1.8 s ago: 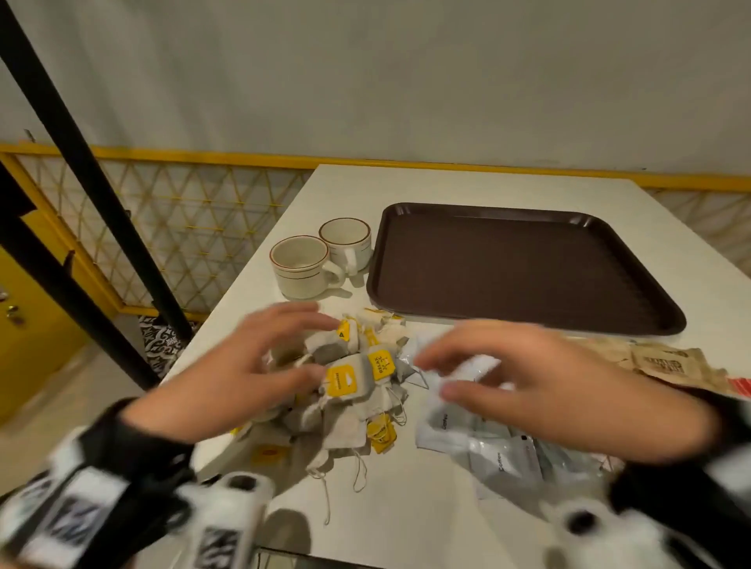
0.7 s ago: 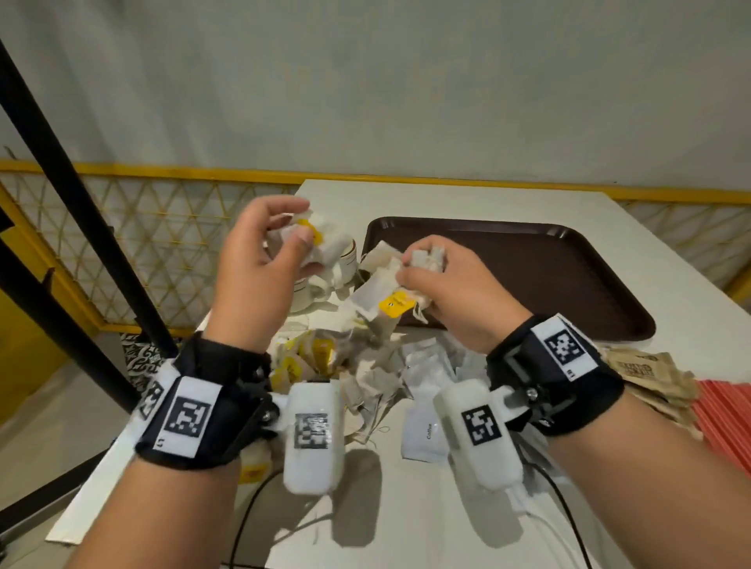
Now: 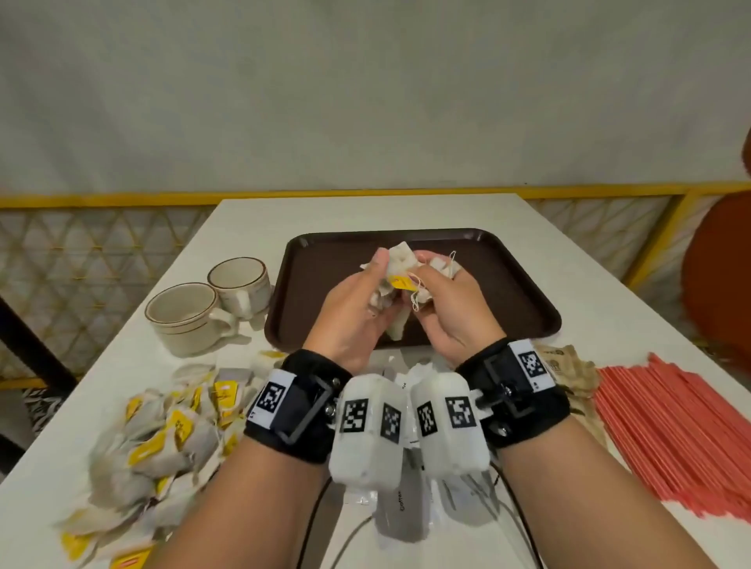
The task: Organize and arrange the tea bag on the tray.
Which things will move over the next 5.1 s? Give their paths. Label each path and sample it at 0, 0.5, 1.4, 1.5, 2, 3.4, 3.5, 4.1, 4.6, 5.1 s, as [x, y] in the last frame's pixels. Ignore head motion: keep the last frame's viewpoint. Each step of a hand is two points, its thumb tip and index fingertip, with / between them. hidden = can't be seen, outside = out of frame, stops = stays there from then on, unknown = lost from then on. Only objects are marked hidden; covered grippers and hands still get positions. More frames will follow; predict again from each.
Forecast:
bunch of white tea bags with yellow tags: [405, 277] [392, 305] [425, 327] [430, 323] [418, 325] [396, 316] [395, 317] [391, 322] [390, 333] [385, 336]
left hand: [386, 257]/[405, 267] [380, 300]/[388, 281] [366, 291]/[377, 289] [364, 293]/[372, 291] [403, 337]/[407, 335] [372, 303]/[381, 302] [378, 304]/[387, 302] [386, 309]/[390, 302] [392, 322]/[398, 317] [380, 319]/[385, 309]
right hand: [406, 267]/[407, 253] [392, 291]/[380, 293] [407, 316]/[422, 301] [412, 311]/[430, 303] [405, 302]/[423, 296] [400, 311]/[421, 313] [398, 312]/[417, 315] [384, 317]/[392, 311] [389, 342]/[374, 313] [391, 341]/[394, 321]

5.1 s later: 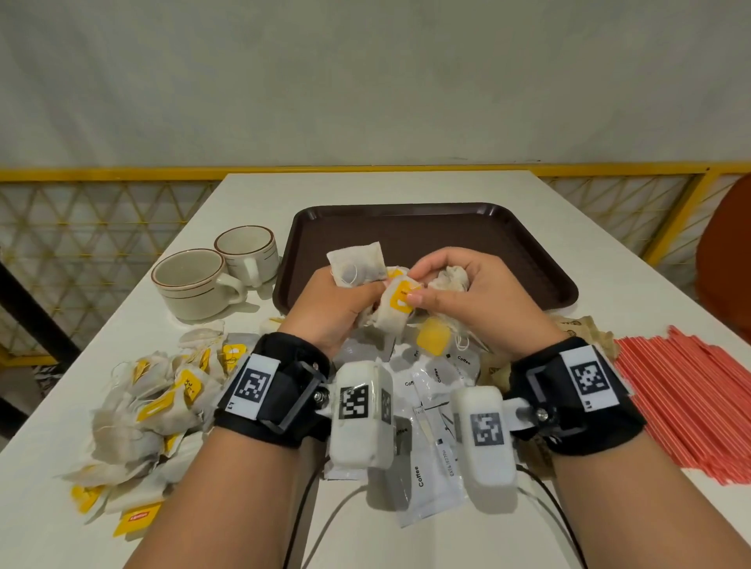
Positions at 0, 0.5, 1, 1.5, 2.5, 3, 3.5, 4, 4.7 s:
bunch of white tea bags with yellow tags: [400, 296] [410, 293] [408, 305] [422, 306] [411, 291] [432, 278] [411, 292] stops
left hand: [394, 281]/[398, 272] [394, 282]/[403, 283] [403, 305]/[403, 313] [413, 292]/[430, 262] [399, 268]/[396, 269] [357, 282]/[372, 251] [377, 267]/[360, 249] [387, 262]/[382, 247] [399, 276]/[406, 266]
right hand: [406, 301]/[409, 280] [412, 289]/[414, 281] [402, 303]/[389, 249] [419, 304]/[404, 292] [409, 279]/[415, 274] [435, 259]/[430, 250] [417, 286]/[411, 274] [417, 273]/[418, 273] [415, 283]/[415, 268]

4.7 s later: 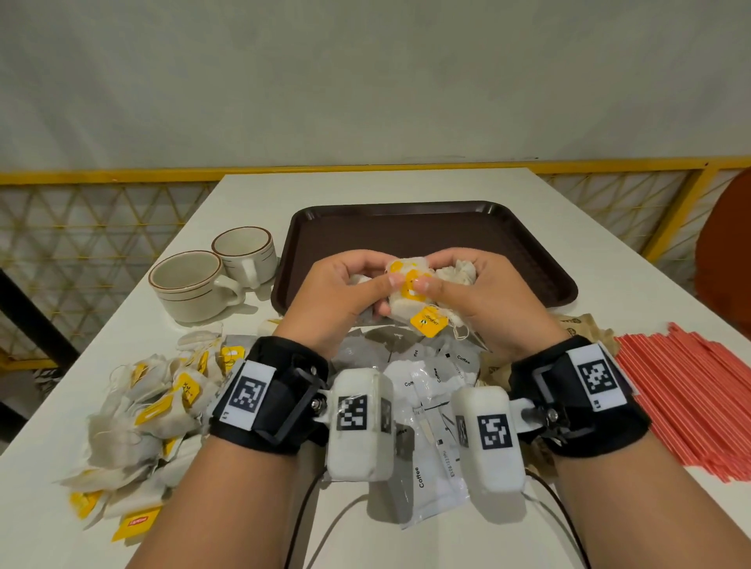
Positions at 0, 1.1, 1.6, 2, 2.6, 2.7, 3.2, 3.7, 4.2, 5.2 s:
bunch of white tea bags with yellow tags: [414, 290] [441, 266] [451, 254] [421, 285] [411, 289] [410, 289] [417, 288] [423, 282] [429, 276] [422, 284]
left hand: [397, 276]/[404, 266] [414, 353]/[411, 338] [407, 327]/[412, 331] [388, 272]/[390, 262] [386, 275]/[392, 277] [388, 277]/[392, 279] [388, 281]/[393, 277] [385, 293]/[394, 282] [399, 279]/[408, 277] [392, 276]/[401, 275]
right hand: [413, 283]/[413, 268] [441, 255]/[443, 250] [455, 244]/[454, 236] [424, 282]/[417, 266] [414, 288]/[426, 275] [413, 288]/[421, 272] [422, 283]/[425, 265] [426, 273]/[432, 259] [429, 262]/[442, 252] [417, 274]/[428, 264]

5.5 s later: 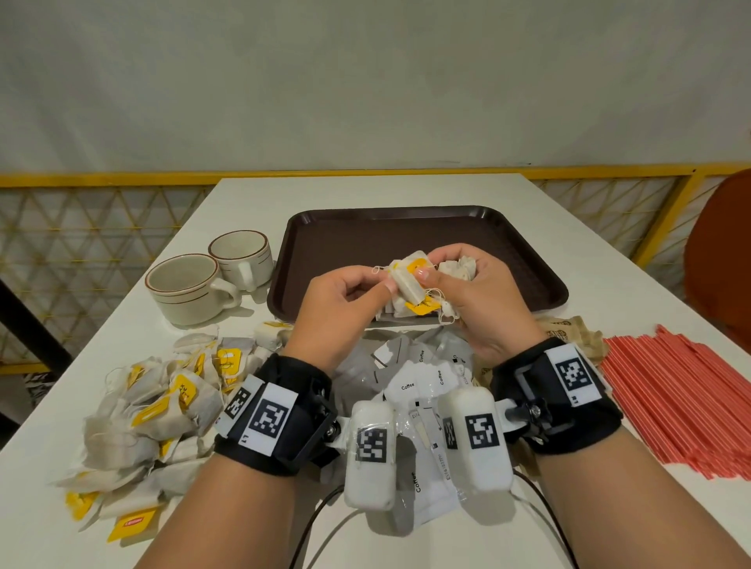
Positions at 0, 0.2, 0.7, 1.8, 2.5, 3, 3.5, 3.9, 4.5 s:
bunch of white tea bags with yellow tags: [415, 285] [410, 283] [410, 307] [414, 302] [420, 301] [408, 283] [405, 290] [414, 300] [379, 287]
left hand: [391, 281]/[399, 280] [386, 279]/[390, 286] [377, 277]/[382, 280] [393, 279]/[400, 278] [418, 298]/[415, 314] [387, 274]/[392, 278] [420, 302]/[412, 273] [421, 317]/[426, 291] [384, 284]/[377, 281]
right hand: [414, 275]/[423, 265] [417, 268]/[422, 261] [414, 292]/[406, 281] [406, 285]/[411, 277] [422, 255]/[419, 259] [439, 234]/[418, 260] [409, 275]/[398, 279] [399, 296]/[391, 294] [429, 260]/[425, 257]

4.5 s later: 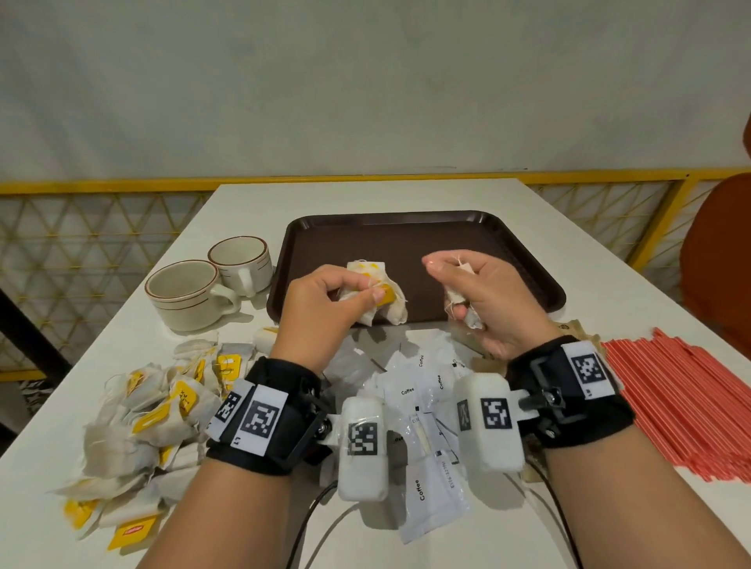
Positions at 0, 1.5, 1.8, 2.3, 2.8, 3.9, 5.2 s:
bunch of white tea bags with yellow tags: [378, 292] [396, 290] [396, 293] [397, 297] [397, 304] [403, 300] [403, 286]
left hand: [383, 289]/[376, 286] [381, 281]/[375, 266] [371, 279]/[381, 272] [357, 271]/[369, 265] [373, 282]/[386, 278] [382, 282]/[400, 304] [385, 291]/[392, 293]
right hand: [427, 265]/[424, 262] [396, 283]/[404, 282] [399, 286]/[404, 289] [403, 290]/[409, 290] [400, 297]/[404, 297] [411, 274]/[401, 275] [413, 282]/[413, 273]

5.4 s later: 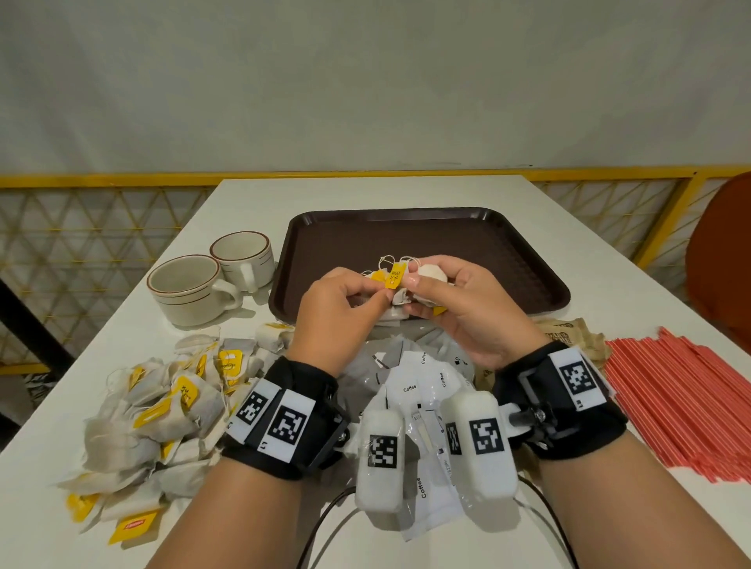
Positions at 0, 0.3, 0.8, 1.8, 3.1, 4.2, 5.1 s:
bunch of white tea bags with yellow tags: [404, 285] [407, 285] [405, 296] [397, 284] [371, 278] [389, 286] [390, 297]
left hand: [388, 290]/[394, 292] [386, 291]/[396, 287] [396, 295]/[405, 290] [389, 281]/[393, 291] [356, 273]/[355, 282] [374, 281]/[383, 284] [391, 291]/[394, 287]
right hand: [403, 279]/[399, 270] [411, 273]/[417, 274] [400, 290]/[408, 286] [423, 289]/[406, 267] [416, 275]/[418, 272] [409, 285]/[410, 272] [396, 301]/[395, 286]

